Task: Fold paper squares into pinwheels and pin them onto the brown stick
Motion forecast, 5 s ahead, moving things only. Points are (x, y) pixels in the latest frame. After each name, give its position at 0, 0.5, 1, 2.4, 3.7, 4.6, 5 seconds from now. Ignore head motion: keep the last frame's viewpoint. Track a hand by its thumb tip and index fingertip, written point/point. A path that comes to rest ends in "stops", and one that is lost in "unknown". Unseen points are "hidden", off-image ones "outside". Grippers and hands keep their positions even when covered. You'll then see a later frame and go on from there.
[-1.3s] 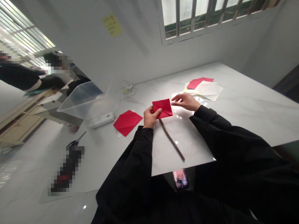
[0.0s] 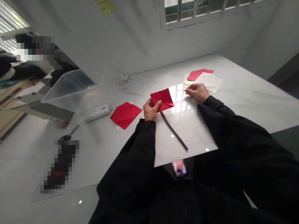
right hand: (184, 91)/(186, 91) (182, 84)/(183, 83) (169, 98)/(169, 99) (165, 104)/(166, 104) (164, 102)/(164, 93) (165, 102)/(167, 98) (165, 102)/(166, 99)

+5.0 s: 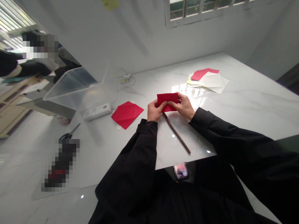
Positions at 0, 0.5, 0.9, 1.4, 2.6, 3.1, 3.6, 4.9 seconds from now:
red folded paper pinwheel: (167, 101) (167, 102) (165, 100) (176, 95) (176, 98) stops
brown wooden stick: (176, 133) (176, 133) (176, 133) (176, 133) (159, 109) (159, 110) (158, 112) (162, 137)
left hand: (168, 101)/(166, 98) (168, 101)/(165, 99) (166, 100)/(164, 98) (161, 101)/(159, 103) (170, 100)/(169, 97) (171, 100)/(170, 96) (171, 100)/(171, 96) (171, 106)/(171, 98)
right hand: (167, 102)/(169, 98) (167, 101)/(169, 98) (168, 99)/(168, 97) (175, 95)/(173, 94) (173, 98)/(173, 99) (173, 98)/(173, 98) (173, 98)/(173, 98) (174, 97)/(172, 94)

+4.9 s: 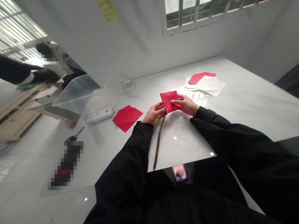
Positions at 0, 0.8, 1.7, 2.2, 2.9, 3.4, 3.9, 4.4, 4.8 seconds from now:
red folded paper pinwheel: (171, 101) (171, 102) (157, 95) (157, 95) (156, 95) (156, 95) (156, 95) (156, 95) (163, 98)
brown wooden stick: (158, 139) (160, 141) (164, 133) (164, 132) (166, 130) (166, 130) (167, 131) (167, 131) (165, 138)
small metal pin: hidden hidden (158, 94) (157, 95) (156, 95) (156, 94) (156, 94) (156, 94) (164, 97)
left hand: (168, 110)/(168, 102) (168, 115)/(167, 112) (161, 107)/(158, 106) (160, 108)/(158, 105) (160, 108)/(157, 106) (160, 108)/(156, 106) (160, 108)/(157, 106) (161, 108)/(158, 106) (164, 111)/(162, 109)
right hand: (171, 102)/(170, 98) (171, 103)/(171, 99) (173, 94)/(169, 98) (172, 93)/(170, 98) (172, 93)/(170, 101) (171, 94)/(169, 101) (171, 93)/(171, 104) (172, 92)/(174, 106) (175, 91)/(173, 95)

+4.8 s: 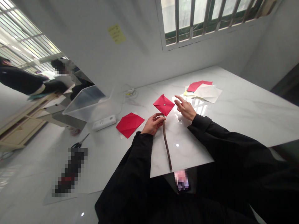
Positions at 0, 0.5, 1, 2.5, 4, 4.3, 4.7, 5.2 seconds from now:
red folded paper pinwheel: (164, 105) (163, 104) (159, 103) (152, 110) (162, 108) (162, 108) (163, 107) (165, 106)
brown wooden stick: (166, 143) (166, 142) (167, 138) (176, 134) (179, 136) (177, 137) (174, 138) (178, 134)
small metal pin: (164, 105) (164, 104) (159, 103) (152, 111) (162, 107) (162, 106) (164, 105) (180, 124)
left hand: (165, 118)/(163, 115) (164, 117)/(162, 114) (163, 116)/(160, 113) (152, 109)/(151, 110) (162, 106)/(162, 106) (162, 106)/(161, 104) (164, 107)/(162, 105) (158, 106)/(158, 106)
right hand: (175, 99)/(173, 102) (175, 99)/(174, 102) (174, 102)/(178, 113) (167, 112)/(168, 117) (163, 108)/(162, 108) (163, 108)/(163, 105) (165, 107)/(164, 103) (167, 105)/(167, 102)

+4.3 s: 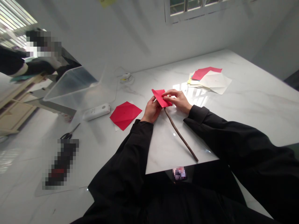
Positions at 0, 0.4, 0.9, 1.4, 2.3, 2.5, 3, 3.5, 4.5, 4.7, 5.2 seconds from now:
red folded paper pinwheel: (161, 98) (162, 97) (165, 96) (165, 95) (163, 93) (164, 93) (165, 93) (164, 94) (95, 95) (122, 113) (123, 115)
small metal pin: (163, 96) (165, 95) (181, 119) stops
left hand: (162, 96)/(161, 93) (164, 97)/(162, 95) (157, 95)/(157, 96) (161, 100)/(156, 92) (155, 98)/(148, 100) (157, 99)/(153, 99) (159, 100)/(154, 92) (153, 99)/(151, 92) (90, 97)/(90, 86) (131, 118)/(127, 106) (135, 115)/(135, 113)
right hand: (163, 98)/(163, 95) (166, 97)/(164, 92) (168, 95)/(168, 92) (168, 94)/(173, 83) (176, 93)/(171, 94) (177, 92)/(171, 87) (175, 87)/(174, 83) (175, 86)/(175, 83) (173, 93)/(172, 88) (172, 94)/(171, 90) (176, 90)/(173, 91)

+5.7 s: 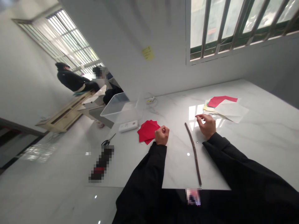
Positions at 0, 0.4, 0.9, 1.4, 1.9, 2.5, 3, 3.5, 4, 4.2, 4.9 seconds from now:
white creased paper square: (232, 110) (233, 107) (233, 109) (233, 108) (207, 104) (190, 122) (190, 126) (190, 128) (190, 131) (191, 130) (189, 128)
left hand: (167, 128)/(165, 134) (167, 128)/(166, 134) (168, 126)/(167, 133) (171, 126)/(169, 133) (171, 123)/(171, 122) (173, 119)/(179, 117) (180, 123)/(180, 116) (181, 124)/(185, 119) (181, 124)/(186, 119) (182, 126)/(186, 118) (176, 120)/(183, 116)
right hand: (198, 117)/(196, 118) (221, 112)/(223, 107) (232, 109)/(231, 105) (229, 112)/(229, 108) (213, 110)/(214, 110) (198, 117)/(199, 119) (195, 119)/(197, 122) stops

